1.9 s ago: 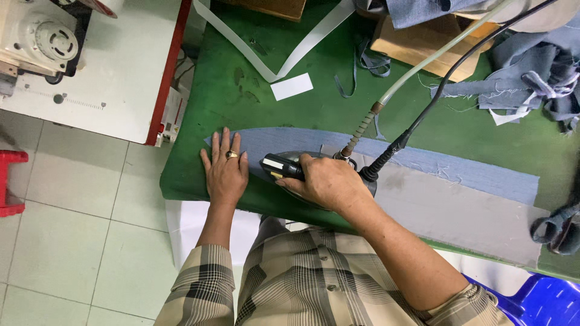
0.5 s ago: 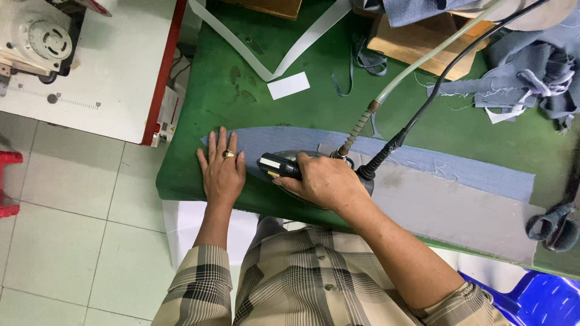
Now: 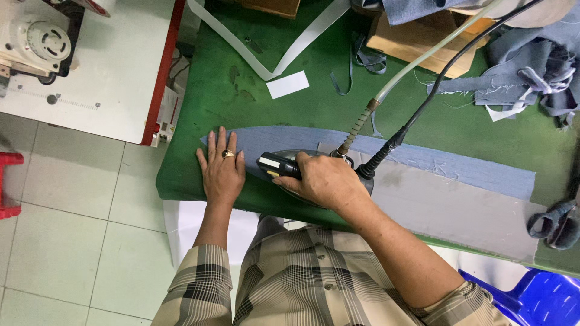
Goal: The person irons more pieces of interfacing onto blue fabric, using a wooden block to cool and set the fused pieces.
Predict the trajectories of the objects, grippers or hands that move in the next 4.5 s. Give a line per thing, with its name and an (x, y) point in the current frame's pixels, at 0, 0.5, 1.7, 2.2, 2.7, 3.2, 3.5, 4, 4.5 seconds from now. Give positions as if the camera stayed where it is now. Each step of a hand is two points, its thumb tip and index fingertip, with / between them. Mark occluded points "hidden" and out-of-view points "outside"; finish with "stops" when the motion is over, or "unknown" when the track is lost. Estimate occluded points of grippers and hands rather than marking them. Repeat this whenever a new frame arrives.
steam iron: (313, 177) (319, 170) (473, 226) (467, 221) (463, 227) (421, 210) (423, 214) (448, 224) (546, 258)
gray pressing cloth: (442, 206) (442, 206) (415, 189) (404, 177) (411, 186) (386, 176) (362, 175) stops
left hand: (242, 155)/(234, 135) (249, 153)/(241, 133) (312, 200)/(304, 199) (425, 168)/(419, 166) (371, 165)/(365, 162) (321, 198)/(310, 187) (344, 219)/(326, 213) (472, 270)/(469, 262) (507, 264)/(502, 259)
right hand: (280, 181)/(302, 170) (290, 179)/(312, 170) (448, 234)/(463, 220) (448, 233)/(466, 221) (447, 239)/(464, 231) (404, 227)/(408, 209) (401, 227)/(403, 207) (428, 239)/(423, 212) outside

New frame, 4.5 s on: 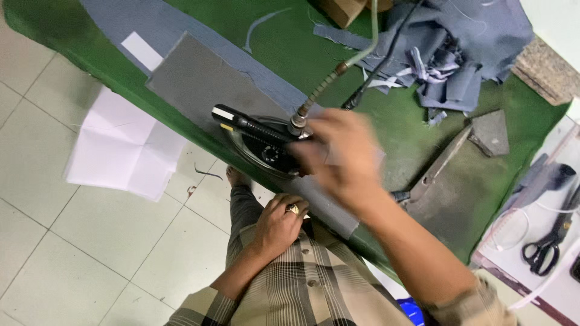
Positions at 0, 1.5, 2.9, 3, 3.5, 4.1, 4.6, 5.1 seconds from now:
steam iron: (272, 145) (273, 137) (350, 196) (350, 195) (347, 196) (346, 191) stops
gray pressing cloth: (231, 95) (231, 95) (250, 125) (251, 125) (274, 74) (282, 95) stops
left hand: (307, 210)/(307, 205) (324, 220)/(319, 220) (152, 81)/(139, 80) (152, 82)/(147, 84) (252, 28)/(255, 24) (245, 126)/(249, 127) (258, 147)/(263, 146) (267, 152)/(264, 147)
right hand: (311, 142)/(318, 118) (243, 146)/(256, 112) (335, 211)/(342, 204) (336, 214)/(342, 202) (337, 219)/(338, 195) (329, 207)/(339, 200) (326, 206)/(337, 196) (329, 205)/(337, 193)

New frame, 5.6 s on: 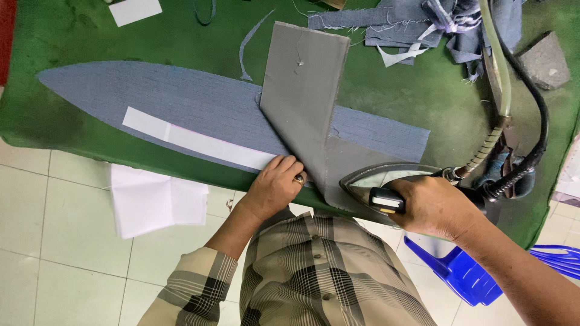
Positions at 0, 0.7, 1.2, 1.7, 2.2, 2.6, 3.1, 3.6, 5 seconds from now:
steam iron: (408, 194) (391, 190) (352, 181) (331, 178) (342, 182) (379, 189) (411, 195) (410, 195) (371, 195)
gray pressing cloth: (304, 113) (299, 95) (268, 146) (276, 144) (303, 154) stops
left hand: (303, 173)/(299, 178) (307, 139)/(303, 102) (218, 166)/(206, 157) (202, 167)/(157, 165) (276, 156)/(272, 148) (279, 158)/(281, 164) (296, 138)/(279, 103) (307, 181)/(283, 148) unknown
right hand: (394, 216)/(400, 201) (367, 213)/(376, 196) (326, 202)/(334, 187) (303, 198)/(311, 182) (317, 204)/(323, 188) (354, 211)/(362, 196) (393, 216)/(401, 204) (386, 212)/(395, 201) (342, 210)/(356, 201)

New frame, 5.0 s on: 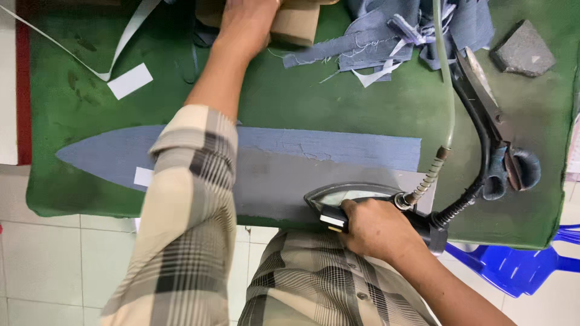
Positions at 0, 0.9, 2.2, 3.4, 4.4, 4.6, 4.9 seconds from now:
steam iron: (370, 212) (330, 203) outside (556, 8) stops
gray pressing cloth: (285, 186) (285, 186) (285, 186) (285, 186) (285, 186) (290, 180) (301, 194)
wooden block: hidden (210, 199) (405, 205) (397, 204) (216, 193) (281, 202) (396, 212)
right hand: (342, 232)/(355, 220) (304, 221)/(314, 206) outside (369, 231)/(361, 191) (198, 211)/(180, 177) (258, 219)/(246, 186) (364, 224)/(373, 186)

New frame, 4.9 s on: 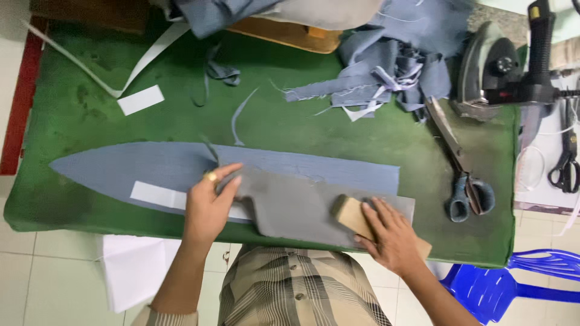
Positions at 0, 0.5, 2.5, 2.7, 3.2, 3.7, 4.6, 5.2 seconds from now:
gray pressing cloth: (304, 206) (363, 79) (283, 81) stops
long pointed blue fabric piece: (236, 161) (236, 161) (243, 121) (303, 206) (326, 200) (294, 192) (304, 195) (305, 192)
wooden block: (382, 228) (401, 114) stops
left hand: (238, 180)/(240, 167) outside/(153, 18) unknown
right hand: (355, 239)/(363, 204) (395, 98)/(390, 92) (366, 189)/(371, 195) (412, 204)/(422, 211) (382, 188)/(399, 176) (388, 186)/(401, 174) (364, 213)/(374, 199) (357, 194)/(373, 179)

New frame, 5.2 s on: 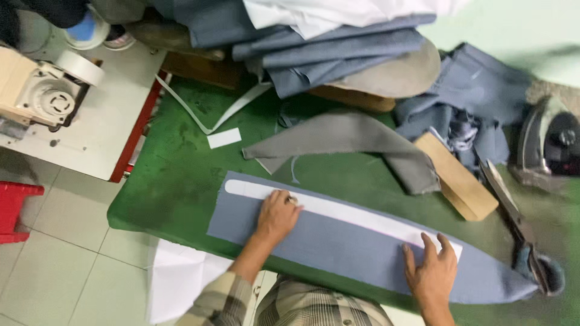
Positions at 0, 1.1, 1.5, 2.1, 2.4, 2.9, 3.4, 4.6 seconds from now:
long white interfacing strip: (208, 132) (343, 247) (359, 250) (358, 261) (337, 256) (327, 254) (329, 257) (319, 256)
left hand: (299, 203)/(291, 204) (306, 273)/(311, 232) (258, 270)/(263, 244) (245, 249)/(248, 241) (224, 247)/(224, 243) (226, 223)/(218, 221) (223, 218)/(217, 220) (211, 224)/(210, 220)
right hand: (405, 249)/(422, 236) (361, 227)/(356, 227) (436, 225)/(435, 218) (452, 257)/(454, 261) (415, 264)/(415, 267) (379, 271)/(380, 284) (378, 270)/(382, 292) (247, 280)/(235, 241)

